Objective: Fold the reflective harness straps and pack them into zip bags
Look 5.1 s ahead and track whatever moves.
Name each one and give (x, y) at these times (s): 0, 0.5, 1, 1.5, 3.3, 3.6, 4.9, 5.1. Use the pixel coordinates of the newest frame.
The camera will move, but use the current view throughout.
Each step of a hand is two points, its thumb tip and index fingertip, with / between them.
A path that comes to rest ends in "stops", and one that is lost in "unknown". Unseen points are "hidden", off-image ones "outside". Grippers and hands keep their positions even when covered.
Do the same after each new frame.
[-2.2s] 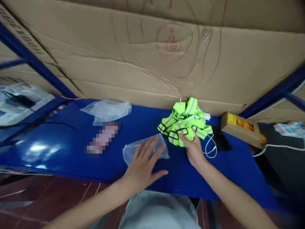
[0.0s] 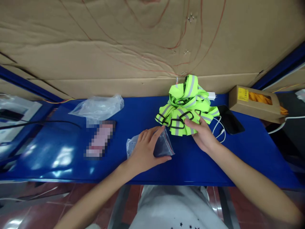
folded neon green reflective harness: (183, 123) (172, 140) (173, 143) (173, 142) (148, 148) (145, 148) (147, 142) (147, 141)
clear zip bag: (151, 145) (143, 150) (141, 155) (145, 150) (147, 148) (148, 149) (149, 137) (149, 136)
left hand: (169, 156)/(164, 127) (170, 154)/(161, 127) (176, 152)/(173, 126) (179, 147)/(171, 122) (180, 148)/(197, 131) (183, 165)/(195, 134) (152, 121)/(157, 124) (149, 118)/(155, 123)
right hand: (183, 121)/(185, 109) (167, 145)/(169, 128) (170, 141)/(166, 131) (170, 147)/(165, 133) (175, 147)/(167, 145) (170, 153)/(162, 151) (172, 133)/(172, 130) (171, 131)/(173, 128)

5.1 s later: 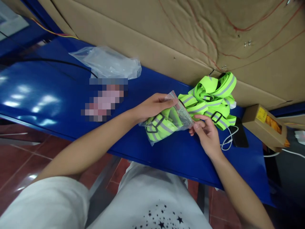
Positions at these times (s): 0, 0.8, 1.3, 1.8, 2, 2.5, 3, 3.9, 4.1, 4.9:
folded neon green reflective harness: (163, 124) (167, 133) (167, 136) (166, 142) (166, 143) (165, 147) (165, 149) (165, 121) (155, 97) (156, 76)
clear zip bag: (167, 120) (171, 129) (171, 132) (171, 139) (171, 141) (170, 146) (169, 148) (169, 119) (157, 93) (157, 74)
left hand: (181, 102)/(179, 109) (185, 106)/(184, 116) (186, 112)/(186, 122) (188, 120)/(183, 130) (188, 123)/(181, 133) (188, 125)/(183, 132) (189, 130)/(185, 133) (175, 93)/(172, 98) (148, 63)/(147, 62) (163, 98)/(161, 88)
right hand: (194, 124)/(193, 121) (191, 128)/(192, 133) (190, 130)/(192, 135) (188, 133)/(192, 139) (186, 134)/(192, 141) (185, 133)/(190, 140) (183, 135)/(186, 141) (186, 129)/(182, 136) (181, 134)/(178, 140) (176, 140)/(174, 142)

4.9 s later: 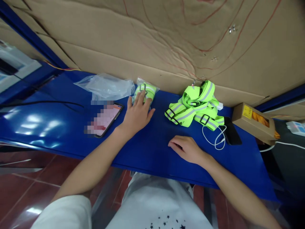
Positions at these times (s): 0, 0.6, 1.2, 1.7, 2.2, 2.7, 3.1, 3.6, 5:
neon green reflective harness with black buckle: (179, 114) (178, 116) (177, 129) (169, 123) (175, 129) (185, 121) (178, 120) (176, 119) (171, 119)
left hand: (154, 109)/(152, 101) (173, 121)/(172, 110) (176, 126)/(174, 118) (170, 114)/(172, 117) (174, 141)/(175, 136) (171, 114)/(169, 100) (180, 135)/(183, 117) (173, 128)/(183, 125) (176, 133)/(180, 124)
right hand: (170, 145)/(169, 148) (176, 141)/(171, 138) (178, 136)/(183, 118) (180, 134)/(180, 120) (183, 132)/(191, 112) (199, 127)/(197, 125) (192, 130)/(186, 124) (186, 133)/(192, 119) (185, 136)/(182, 120)

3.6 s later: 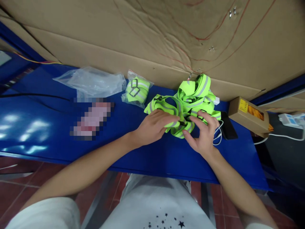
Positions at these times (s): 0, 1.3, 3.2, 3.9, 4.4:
neon green reflective harness with black buckle: (172, 116) (167, 116) (174, 116) (169, 141) (177, 140)
left hand: (169, 126)/(179, 122) (172, 130)/(176, 121) outside (129, 120)/(134, 113) (132, 135)/(135, 125)
right hand: (183, 130)/(189, 116) (182, 133)/(178, 117) (286, 117)/(276, 116) (176, 150)/(174, 133) (197, 134)/(193, 133)

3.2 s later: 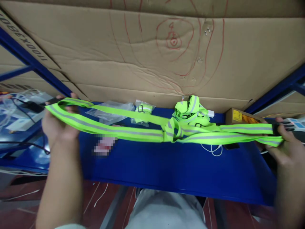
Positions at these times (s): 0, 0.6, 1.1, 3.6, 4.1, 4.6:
neon green reflective harness with black buckle: (169, 130) (168, 152) (177, 152) hidden (173, 156) (170, 157)
left hand: (53, 97)/(61, 105) (136, 137)/(140, 132) (139, 150)/(141, 142) unknown
right hand: (275, 121)/(267, 121) (176, 161)/(173, 146) (196, 145)/(191, 145) unknown

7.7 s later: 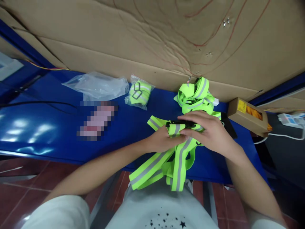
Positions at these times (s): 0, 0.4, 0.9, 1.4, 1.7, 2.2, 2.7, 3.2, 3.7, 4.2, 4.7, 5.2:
neon green reflective harness with black buckle: (173, 153) (171, 149) (173, 146) (171, 147) (173, 144) (170, 142) (176, 135) (181, 135) (178, 137) (175, 135) (172, 139) (178, 131)
left hand: (188, 136)/(188, 136) (192, 130)/(192, 124) (193, 139)/(194, 136) (187, 143)/(189, 139) (190, 144)/(195, 143) (186, 141)/(191, 144) (184, 138)/(191, 134) (186, 151)/(198, 138) (187, 153)/(192, 148) (190, 147)/(190, 149) (188, 142)/(190, 145) (189, 147)/(195, 143)
right hand: (182, 132)/(176, 120) (181, 111)/(179, 108) (187, 107)/(184, 104) (171, 139)/(171, 115) (177, 120)/(183, 129) (180, 115)/(176, 112) (179, 112)/(180, 104) (187, 104)/(185, 107) (183, 115)/(185, 103) (184, 110)/(182, 109) (170, 134)/(168, 113) (174, 123)/(174, 103)

